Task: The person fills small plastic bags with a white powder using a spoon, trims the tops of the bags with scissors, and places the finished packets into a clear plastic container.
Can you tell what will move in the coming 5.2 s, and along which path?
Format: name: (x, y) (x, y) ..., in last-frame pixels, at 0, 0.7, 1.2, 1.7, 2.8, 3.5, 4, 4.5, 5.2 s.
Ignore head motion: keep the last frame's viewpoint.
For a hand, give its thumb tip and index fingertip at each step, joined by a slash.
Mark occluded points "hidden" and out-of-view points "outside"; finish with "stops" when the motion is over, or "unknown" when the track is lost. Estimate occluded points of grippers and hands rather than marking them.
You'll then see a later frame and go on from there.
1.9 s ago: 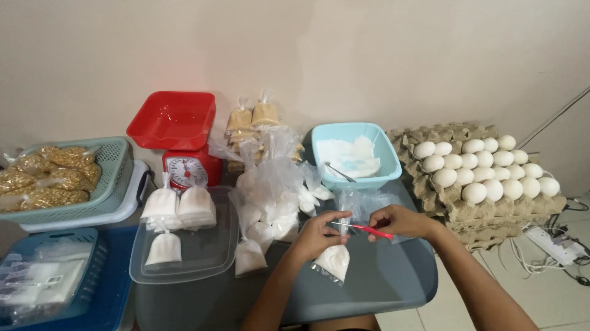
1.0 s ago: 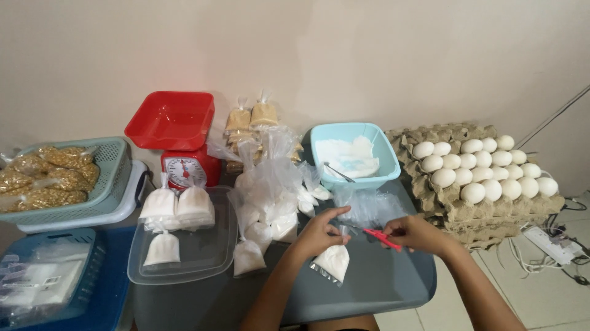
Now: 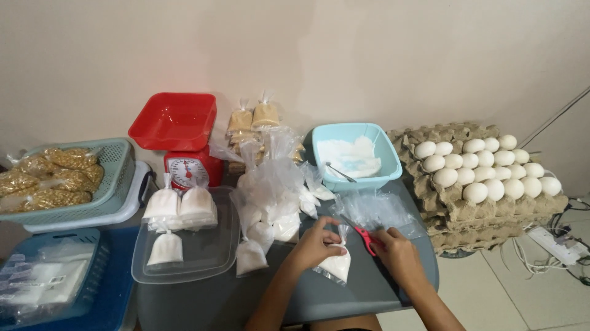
small bag of white powder: (336, 263) (329, 256) (328, 257) (331, 254) (332, 244) (330, 236) (330, 237) (330, 236) (330, 241)
left hand: (346, 252)/(339, 228) (325, 234)/(321, 222) (322, 225)/(324, 227) (331, 233)/(332, 239) (327, 228)/(328, 228) (334, 239)/(323, 219) (331, 240)/(326, 230) (331, 240)/(333, 226) (327, 229)/(329, 224)
right hand: (372, 244)/(372, 237) (320, 252)/(317, 243) (319, 262)/(320, 255) (324, 253)/(332, 231) (340, 228)/(332, 224) (336, 235)/(332, 224) (336, 229)/(329, 233) (332, 233)/(329, 225) (337, 228)/(329, 230)

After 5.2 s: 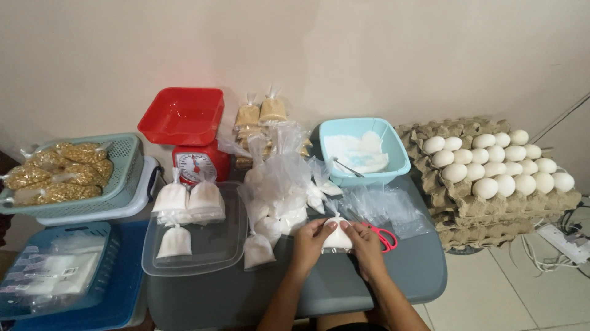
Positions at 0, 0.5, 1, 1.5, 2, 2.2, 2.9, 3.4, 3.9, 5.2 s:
small bag of white powder: (336, 236) (336, 234) (337, 228) (336, 229) (337, 232) (337, 233) (167, 229) (175, 237) (177, 234) (178, 239)
left hand: (334, 224)/(335, 220) (332, 221)/(335, 220) (339, 234)/(329, 211) (335, 229)/(335, 220) (334, 223)/(336, 223) (333, 224)/(335, 227) (159, 224)/(161, 223) (167, 228)/(161, 226) (188, 238)/(176, 220) (183, 251)/(180, 224)

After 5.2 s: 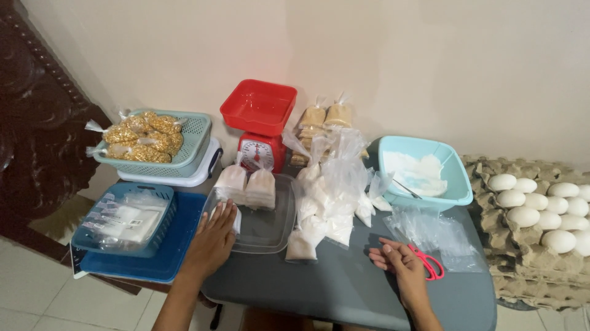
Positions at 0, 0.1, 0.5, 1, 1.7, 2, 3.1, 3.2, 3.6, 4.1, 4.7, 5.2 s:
small bag of white powder: (301, 246) (301, 246) (301, 246) (301, 246) (301, 246) (301, 246) (301, 246) (301, 246) (301, 246) (301, 246) (357, 270) (381, 266)
left hand: (234, 231)/(235, 205) (226, 223)/(229, 199) (211, 205)/(219, 196) (243, 207)/(225, 207) (238, 218)/(226, 212) (240, 213)/(222, 209) (252, 233)/(233, 206) (253, 233)/(233, 206) (253, 231)/(231, 206) (304, 225)/(293, 219) (358, 248)/(351, 250) (389, 233)/(401, 229)
right hand: (385, 246)/(379, 240) (386, 247)/(379, 241) (386, 247)/(380, 241) (386, 247)/(380, 241) (386, 247)/(380, 241) (386, 247)/(379, 241) (385, 247)/(379, 241) (386, 247)/(379, 241) (385, 247)/(379, 242) (383, 251)/(376, 243) (360, 273)/(359, 250) (380, 263)/(379, 262)

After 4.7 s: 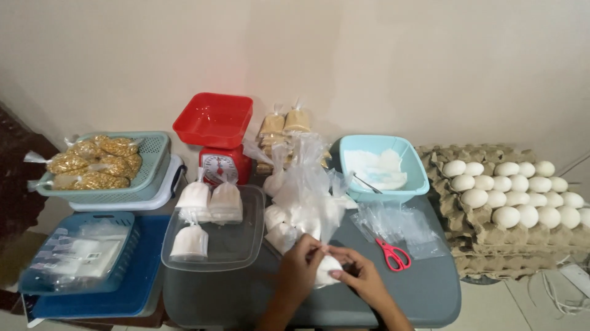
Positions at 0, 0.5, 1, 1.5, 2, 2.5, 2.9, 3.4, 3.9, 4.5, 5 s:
red-handled scissors: (389, 251) (389, 251) (389, 251) (389, 251) (388, 250) (399, 253) (391, 241) (389, 239) (390, 238) (390, 239) (396, 253)
small bag of white powder: (327, 270) (350, 263) (352, 262) (356, 264) (357, 263) (358, 267) (359, 270) stops
left hand: (326, 249)/(319, 252) (353, 230)/(364, 224) (349, 199)/(359, 189) (358, 243)/(367, 237) (355, 240)/(362, 228) (364, 244)/(366, 225) (366, 251)/(367, 223) (369, 253)/(373, 225) (370, 252)/(376, 223) (372, 252)/(377, 224) (365, 252)/(367, 222)
right hand: (330, 273)/(328, 251) (350, 260)/(349, 259) (351, 261)/(352, 262) (363, 256)/(368, 251) (393, 263)/(403, 260) (399, 267)/(405, 265) (390, 249)/(389, 245) (389, 249)/(386, 242) (391, 249)/(389, 242) (394, 250)/(391, 246) (410, 262)/(407, 258)

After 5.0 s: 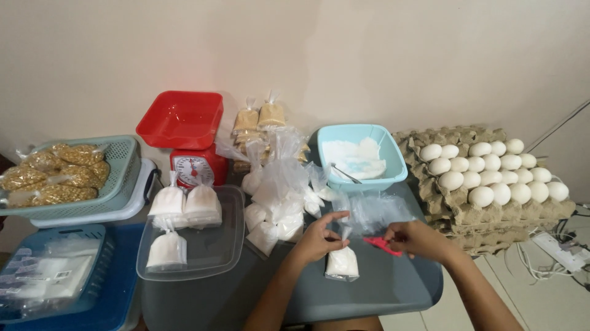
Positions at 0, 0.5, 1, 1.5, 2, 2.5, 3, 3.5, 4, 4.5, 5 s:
red-handled scissors: (376, 242) (379, 230) (362, 234) (367, 234) stops
small bag of white powder: (342, 263) (341, 263) (341, 263) (337, 252) (334, 251) (330, 246) (333, 241) stops
left hand: (346, 244)/(346, 214) (351, 245)/(347, 212) (348, 242)/(335, 232) (337, 229)/(325, 227) (336, 240)/(338, 235) (335, 231)/(331, 240) (330, 227)/(331, 239) (330, 227)/(334, 234) (337, 241)/(338, 236) (335, 229)/(337, 240) (334, 230)/(337, 238)
right hand: (390, 250)/(387, 246) (388, 241)/(389, 233) (367, 241)/(372, 235) (331, 261)/(331, 247) (328, 253)/(326, 252) (333, 240)/(332, 252) (338, 237)/(331, 242) (337, 238)/(329, 236) (340, 234)/(333, 235) stops

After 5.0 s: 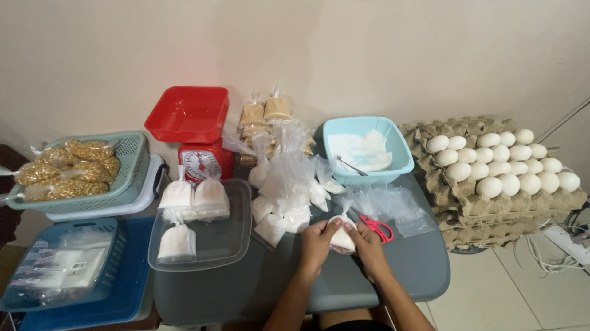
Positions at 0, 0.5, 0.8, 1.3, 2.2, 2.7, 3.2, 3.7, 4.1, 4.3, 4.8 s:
small bag of white powder: (342, 234) (343, 230) (344, 229) (344, 232) (345, 232) (304, 239) (168, 231) (173, 233) (175, 234) (178, 234) (180, 235)
left hand: (339, 221)/(342, 229) (339, 232)/(342, 225) (340, 231)/(342, 225) (342, 234)/(342, 226) (344, 225)/(333, 216) (299, 236)/(301, 231) (159, 223)/(161, 226) (166, 225)/(161, 228) (164, 228)/(156, 216) (193, 236)/(180, 213) (193, 234)/(183, 213)
right hand: (346, 225)/(339, 227) (349, 226)/(341, 224) (344, 232)/(341, 222) (355, 222)/(343, 223) (358, 219)/(346, 223) (359, 221)/(346, 219) (353, 224)/(341, 224) stops

